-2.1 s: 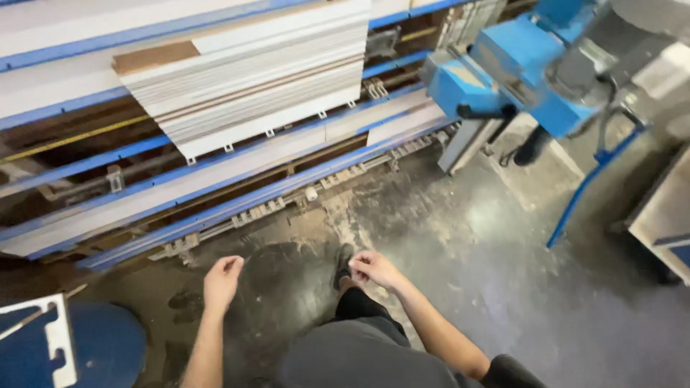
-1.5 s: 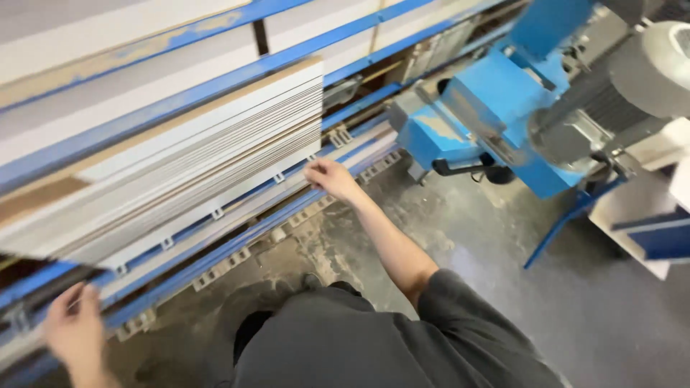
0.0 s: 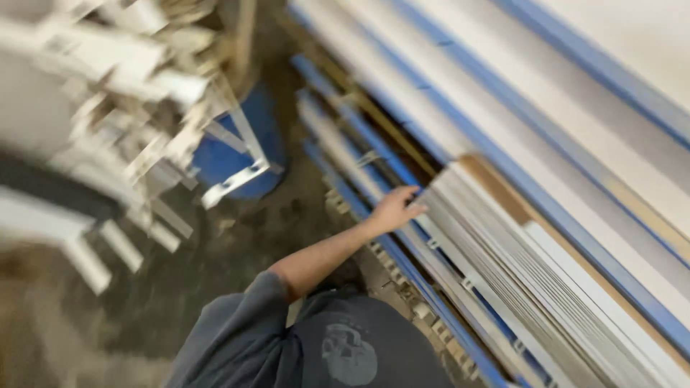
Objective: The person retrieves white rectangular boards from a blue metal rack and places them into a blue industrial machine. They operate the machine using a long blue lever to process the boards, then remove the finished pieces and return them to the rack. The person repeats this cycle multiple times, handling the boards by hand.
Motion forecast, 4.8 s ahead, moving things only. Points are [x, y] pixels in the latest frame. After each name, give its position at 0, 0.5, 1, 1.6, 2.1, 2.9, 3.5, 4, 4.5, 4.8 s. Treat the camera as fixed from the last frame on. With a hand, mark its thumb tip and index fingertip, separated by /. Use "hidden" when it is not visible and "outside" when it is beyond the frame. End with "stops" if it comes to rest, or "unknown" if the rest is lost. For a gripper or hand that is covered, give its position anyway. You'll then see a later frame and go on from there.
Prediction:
white board with a notched edge: [38, 216] [38, 216] [38, 216] [38, 216] [38, 216] [38, 216] outside outside outside outside
left hand: [424, 209]/[416, 189] [336, 311]/[327, 303] [246, 372]/[240, 364] outside outside outside outside outside outside outside

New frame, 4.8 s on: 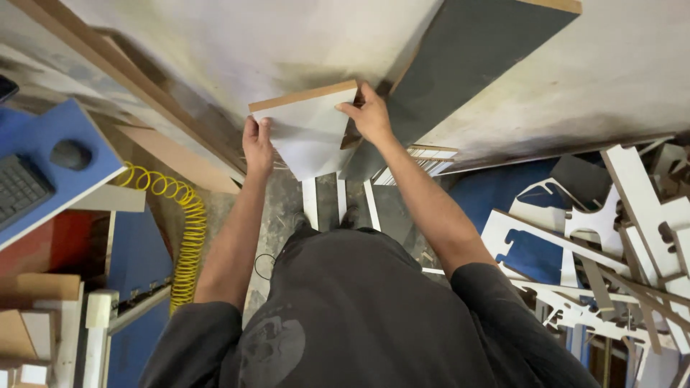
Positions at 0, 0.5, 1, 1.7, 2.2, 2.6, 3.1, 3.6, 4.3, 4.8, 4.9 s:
white board with a notched edge: [307, 131] [301, 131] [282, 156] [339, 225] [378, 326] outside outside outside outside [486, 380] [481, 359]
left hand: [266, 120]/[267, 125] [255, 128]/[255, 136] [235, 160]/[233, 152] [321, 232]/[316, 221] outside outside outside outside outside outside outside
right hand: [334, 106]/[351, 90] [330, 107]/[341, 94] [311, 138]/[321, 122] [360, 280]/[378, 282] outside outside outside outside outside outside outside

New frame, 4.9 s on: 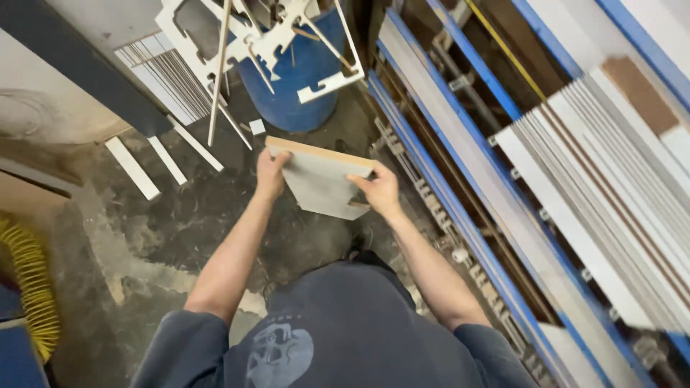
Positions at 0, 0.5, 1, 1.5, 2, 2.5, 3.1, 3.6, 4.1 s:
white board with a notched edge: [321, 180] [288, 78] [278, 45] [283, 64] [313, 115] hidden hidden hidden hidden
left hand: [293, 151]/[287, 147] [268, 85]/[269, 84] [277, 78]/[276, 69] [268, 89]/[268, 82] [304, 173]/[291, 177] [510, 379]/[510, 365] outside outside outside
right hand: [345, 177]/[358, 165] [312, 106]/[325, 105] [312, 84]/[329, 78] [321, 104]/[340, 93] [392, 269]/[381, 269] outside outside outside outside

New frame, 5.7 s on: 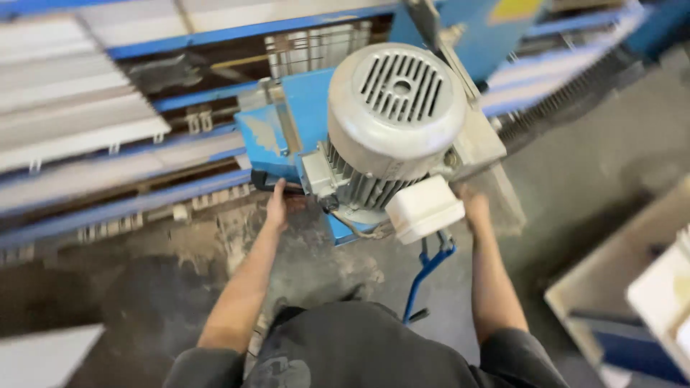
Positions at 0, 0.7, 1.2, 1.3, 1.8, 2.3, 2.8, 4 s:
blue saw head with grey motor: [361, 145] [354, 158] [338, 181] [339, 180] [344, 198] [359, 202] [356, 217] [329, 195]
long blue lever with black grip: [417, 282] [491, 256] [568, 296] [540, 322] outside outside outside [476, 283]
left hand: [282, 178]/[299, 186] [280, 188]/[295, 202] [280, 199]/[285, 208] [269, 197]/[277, 209] [258, 197]/[275, 210] [284, 138]/[284, 153] [303, 136]/[309, 148] [331, 265]/[321, 261]
right hand: [460, 210]/[468, 209] [508, 248]/[494, 249] outside outside outside outside outside [570, 271]/[568, 293]

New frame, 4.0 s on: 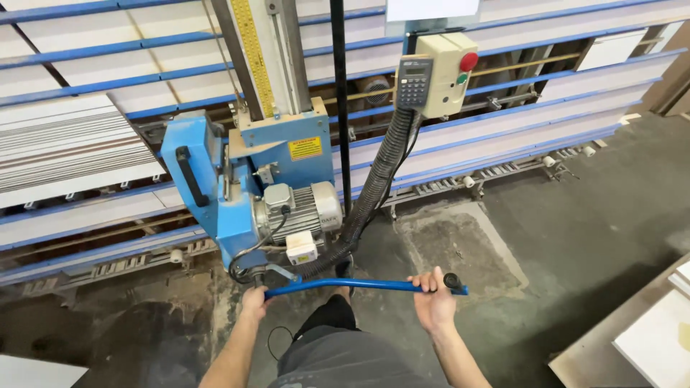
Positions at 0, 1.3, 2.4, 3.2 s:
blue saw head with grey motor: [250, 210] [236, 199] [260, 116] hidden
long blue lever with black grip: [361, 283] [349, 295] [314, 293] hidden
left hand: [266, 286]/[260, 284] [252, 283]/[246, 283] outside outside
right hand: [438, 269]/[435, 289] [430, 298]/[426, 304] [202, 304]/[196, 314] [104, 120]/[110, 121]

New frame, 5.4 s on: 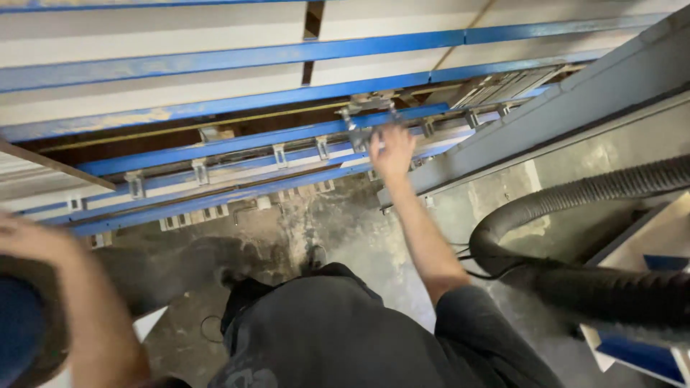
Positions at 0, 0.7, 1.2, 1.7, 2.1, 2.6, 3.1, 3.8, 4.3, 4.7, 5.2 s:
grey metal sliding stop: [372, 122] [373, 124] [382, 129] [312, 142] [295, 144] [289, 141] [286, 144] [292, 144] [296, 149] [291, 146] [282, 142]
right hand: [376, 134]/[378, 129] [368, 94]/[379, 103] [378, 102]/[381, 103] [368, 132]/[369, 130] [321, 161]/[320, 152] [315, 158]/[314, 149] [315, 154]/[314, 145] [294, 115]/[282, 112] [280, 126]/[278, 117] [281, 123]/[289, 114] [308, 158]/[306, 165]

